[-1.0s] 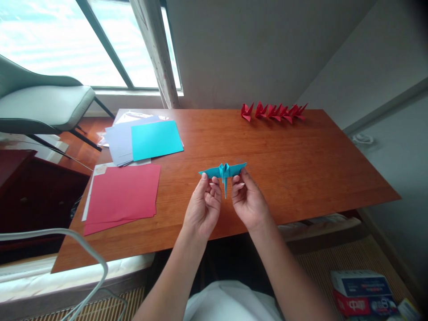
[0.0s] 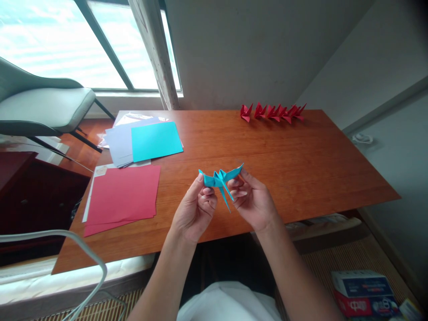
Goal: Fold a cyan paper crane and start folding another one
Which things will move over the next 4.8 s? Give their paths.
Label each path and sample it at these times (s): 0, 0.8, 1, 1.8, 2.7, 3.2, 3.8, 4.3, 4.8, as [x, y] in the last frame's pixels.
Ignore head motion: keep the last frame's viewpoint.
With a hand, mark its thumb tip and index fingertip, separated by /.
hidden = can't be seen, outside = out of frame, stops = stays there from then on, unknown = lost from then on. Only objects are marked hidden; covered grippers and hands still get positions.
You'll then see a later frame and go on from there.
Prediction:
cyan paper crane: [219, 178] [222, 190] [222, 190] [227, 175] [222, 160] [218, 162] [232, 157] [220, 181] [220, 175]
left hand: [202, 177]/[202, 178] [208, 182]/[209, 173] [208, 183]/[208, 174] [214, 183]/[210, 177] [220, 173]/[208, 165] [218, 174]/[214, 171] [202, 172]/[210, 172] [206, 185]/[212, 187] [204, 181]/[204, 175]
right hand: [237, 169]/[240, 172] [236, 179]/[234, 171] [235, 180]/[234, 170] [241, 171]/[240, 166] [225, 164]/[223, 171] [223, 169]/[226, 179] [220, 180]/[221, 189] [240, 174]/[234, 172] [242, 176]/[232, 169]

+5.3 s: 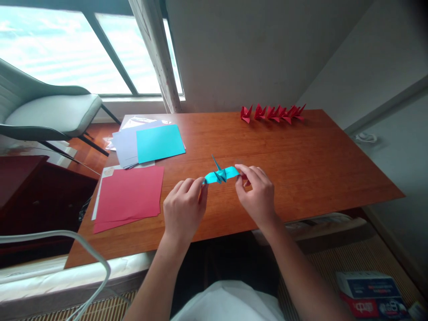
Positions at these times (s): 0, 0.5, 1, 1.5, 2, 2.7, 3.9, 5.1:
cyan paper crane: [221, 175] [218, 172] [221, 174] [224, 174] [225, 175] [225, 174] [219, 188] [224, 177]
left hand: [207, 186]/[208, 182] [207, 179]/[208, 182] [220, 177]/[218, 179] [224, 180]/[221, 179] [225, 179]/[224, 180] [224, 179]/[223, 180] [205, 187]/[201, 170] [210, 178]/[208, 180]
right hand: [241, 177]/[233, 168] [235, 179]/[230, 168] [226, 178]/[226, 171] [227, 177]/[229, 175] [228, 176]/[231, 174] [227, 177]/[229, 173] [224, 187]/[224, 185] [239, 177]/[238, 177]

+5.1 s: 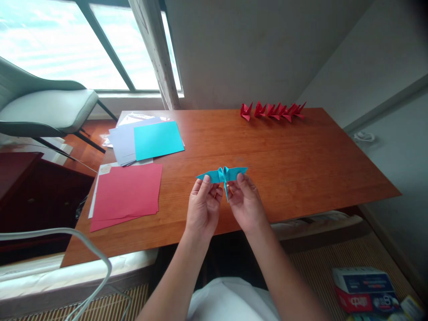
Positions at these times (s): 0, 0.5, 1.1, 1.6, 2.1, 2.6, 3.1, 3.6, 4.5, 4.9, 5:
cyan paper crane: [223, 175] [226, 178] [225, 185] [223, 184] [221, 180] [220, 180] [220, 171] [221, 177] [220, 177] [225, 195] [226, 195]
left hand: [209, 176]/[208, 178] [207, 174]/[207, 185] [208, 176]/[211, 180] [208, 173]/[205, 179] [202, 171]/[200, 176] [203, 170]/[201, 175] [199, 167]/[206, 170] [211, 178]/[208, 180] [207, 173]/[208, 176] [214, 181]/[218, 179] [215, 182]/[220, 181]
right hand: [239, 175]/[238, 175] [235, 171]/[242, 180] [236, 168]/[238, 176] [235, 167]/[240, 175] [235, 167]/[240, 174] [234, 167]/[238, 173] [233, 165]/[235, 169] [236, 169]/[237, 170] [236, 173]/[236, 172] [234, 174]/[230, 167] [230, 178]/[227, 173]

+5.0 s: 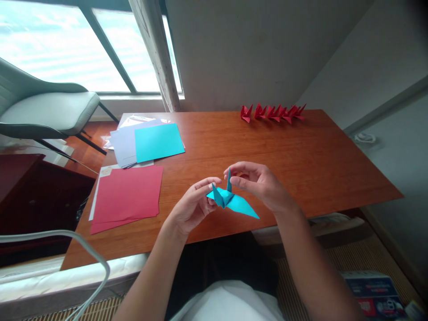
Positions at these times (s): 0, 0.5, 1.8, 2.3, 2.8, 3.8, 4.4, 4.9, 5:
cyan paper crane: [226, 198] [228, 186] [227, 193] [238, 194] [230, 187] [238, 220] stops
left hand: [215, 184]/[220, 183] [204, 173]/[206, 173] [225, 182]/[221, 181] [210, 176]/[211, 174] [229, 195]/[232, 186] [244, 209]/[239, 208] [244, 204]/[238, 203] stops
right hand: [230, 180]/[228, 175] [238, 171]/[239, 171] [241, 178]/[240, 179] [243, 176]/[243, 178] [236, 179]/[235, 179] [244, 203]/[242, 202] [241, 198]/[242, 197] stops

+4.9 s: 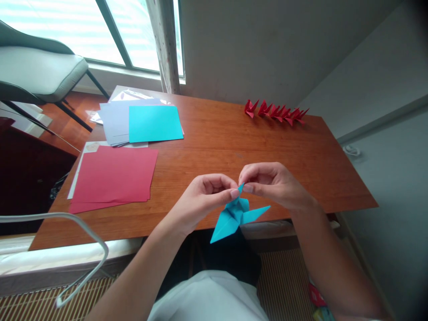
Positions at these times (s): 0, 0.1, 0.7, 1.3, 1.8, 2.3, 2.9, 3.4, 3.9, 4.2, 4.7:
cyan paper crane: [236, 211] [236, 211] [237, 212] [235, 210] [233, 210] [234, 209] [234, 206] [231, 205] [233, 202] [234, 205] [232, 206]

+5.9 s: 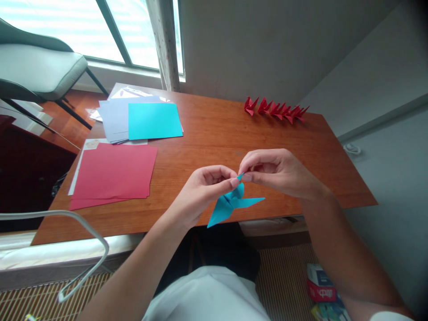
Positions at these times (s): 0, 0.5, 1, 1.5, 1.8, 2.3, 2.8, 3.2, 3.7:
cyan paper crane: [231, 199] [232, 197] [231, 196] [232, 193] [232, 196] [231, 198] [230, 204] [230, 208] [230, 207]

